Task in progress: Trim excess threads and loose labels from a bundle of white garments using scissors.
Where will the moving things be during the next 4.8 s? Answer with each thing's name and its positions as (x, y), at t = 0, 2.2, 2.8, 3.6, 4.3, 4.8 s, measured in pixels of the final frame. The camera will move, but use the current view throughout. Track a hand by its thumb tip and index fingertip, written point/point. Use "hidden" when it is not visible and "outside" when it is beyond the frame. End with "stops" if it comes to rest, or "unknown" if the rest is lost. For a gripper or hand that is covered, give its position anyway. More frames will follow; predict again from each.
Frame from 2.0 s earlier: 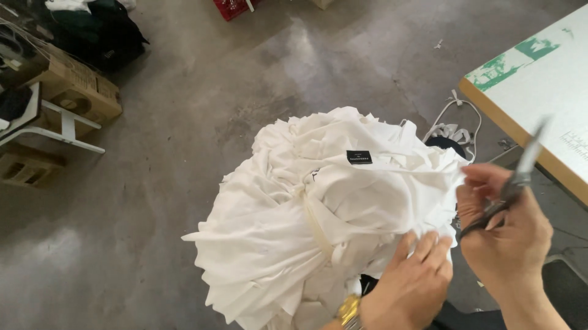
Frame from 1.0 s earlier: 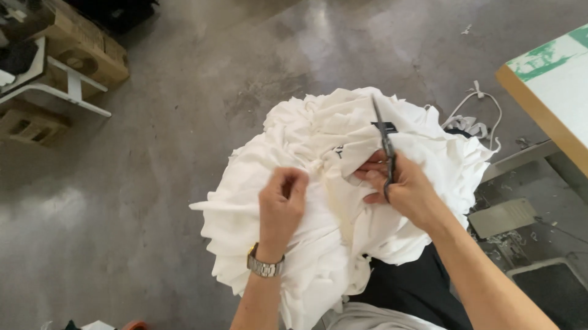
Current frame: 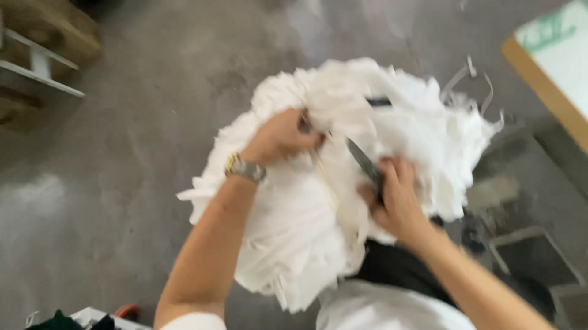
black-handled metal scissors: (369, 170) hidden hidden (330, 159) (334, 146) (368, 136)
tied bundle of white garments: (329, 174) (330, 163) (292, 146) (332, 175) (323, 178) (324, 184)
left hand: (317, 138)/(308, 133) (311, 127)/(316, 120) (403, 206)/(405, 193) (338, 235)/(325, 225) (359, 261)/(358, 257) (376, 250)/(353, 212)
right hand: (364, 191)/(370, 168) (359, 211)/(353, 208) (408, 195)/(390, 191) (339, 176)/(334, 173) (335, 173)/(334, 175) (343, 158)/(339, 154)

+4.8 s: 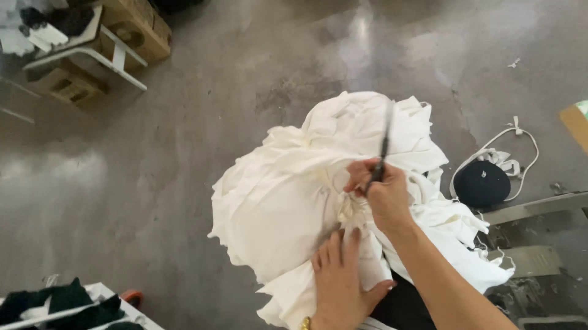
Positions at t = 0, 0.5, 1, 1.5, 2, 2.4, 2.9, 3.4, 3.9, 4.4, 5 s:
black-handled metal scissors: (381, 160) (483, 222) (557, 140) (393, 195) (395, 184) (397, 189) (398, 185) (399, 181) (401, 177) (389, 175) (366, 180)
tied bundle of white garments: (331, 200) (340, 194) (349, 194) (350, 192) (347, 191) (346, 188) (360, 182) (372, 177) (342, 185) (333, 186) (337, 185)
left hand: (373, 277)/(355, 234) (344, 289)/(357, 256) (356, 203)/(359, 200) (363, 202)/(364, 191) (359, 205)/(366, 197) (359, 202)/(365, 199) unknown
right hand: (353, 178)/(350, 173) (445, 230)/(466, 261) (496, 138)/(495, 130) (384, 221)/(378, 207) (376, 213)/(379, 208) (372, 212)/(377, 219) unknown

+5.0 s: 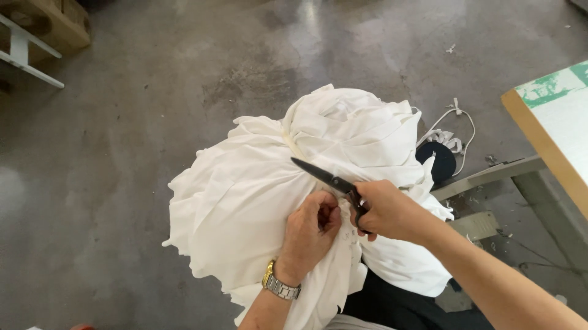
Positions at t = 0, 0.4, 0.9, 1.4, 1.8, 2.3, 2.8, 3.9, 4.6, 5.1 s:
black-handled metal scissors: (338, 184) (370, 176) (471, 202) (355, 194) (393, 186) (389, 202) hidden (450, 311) (415, 278) (535, 277)
tied bundle of white garments: (308, 192) (311, 198) (307, 201) (318, 199) (321, 202) (325, 208) (326, 214) (320, 204) (307, 209) (331, 214)
left hand: (334, 212)/(331, 203) (341, 218)/(342, 202) (342, 209)/(346, 199) (246, 165)/(255, 179) (146, 216)/(134, 209) (330, 219)/(333, 211) (298, 224)/(313, 220) (368, 292)/(368, 244) (233, 178)/(233, 176) (403, 288)/(431, 259)
right hand: (364, 219)/(360, 221) (356, 205)/(359, 203) (452, 232)/(441, 226) (348, 214)/(345, 205) (363, 217)/(367, 219) (365, 234)/(379, 245) outside/(572, 282) (429, 326)/(412, 319) (393, 295)/(397, 300) (485, 287)/(476, 265)

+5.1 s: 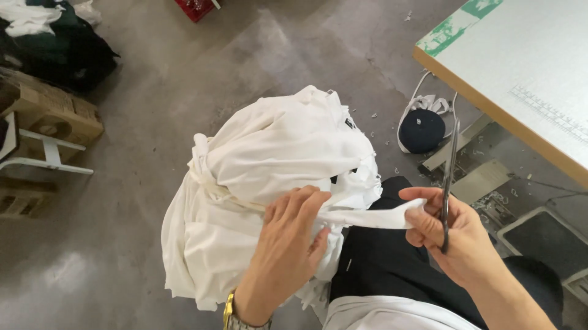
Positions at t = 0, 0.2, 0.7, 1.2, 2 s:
black-handled metal scissors: (447, 190) (449, 178) (378, 226) (361, 209) (369, 214)
tied bundle of white garments: (268, 194) (265, 190) (263, 179) stops
left hand: (322, 231)/(327, 199) (335, 231)/(332, 189) (332, 233)/(342, 234) (317, 246)/(320, 247) (315, 261)/(311, 261)
right hand: (410, 212)/(403, 197) (414, 199)/(408, 195) (370, 253)/(360, 239) (342, 239)/(346, 242) (346, 243)/(357, 239)

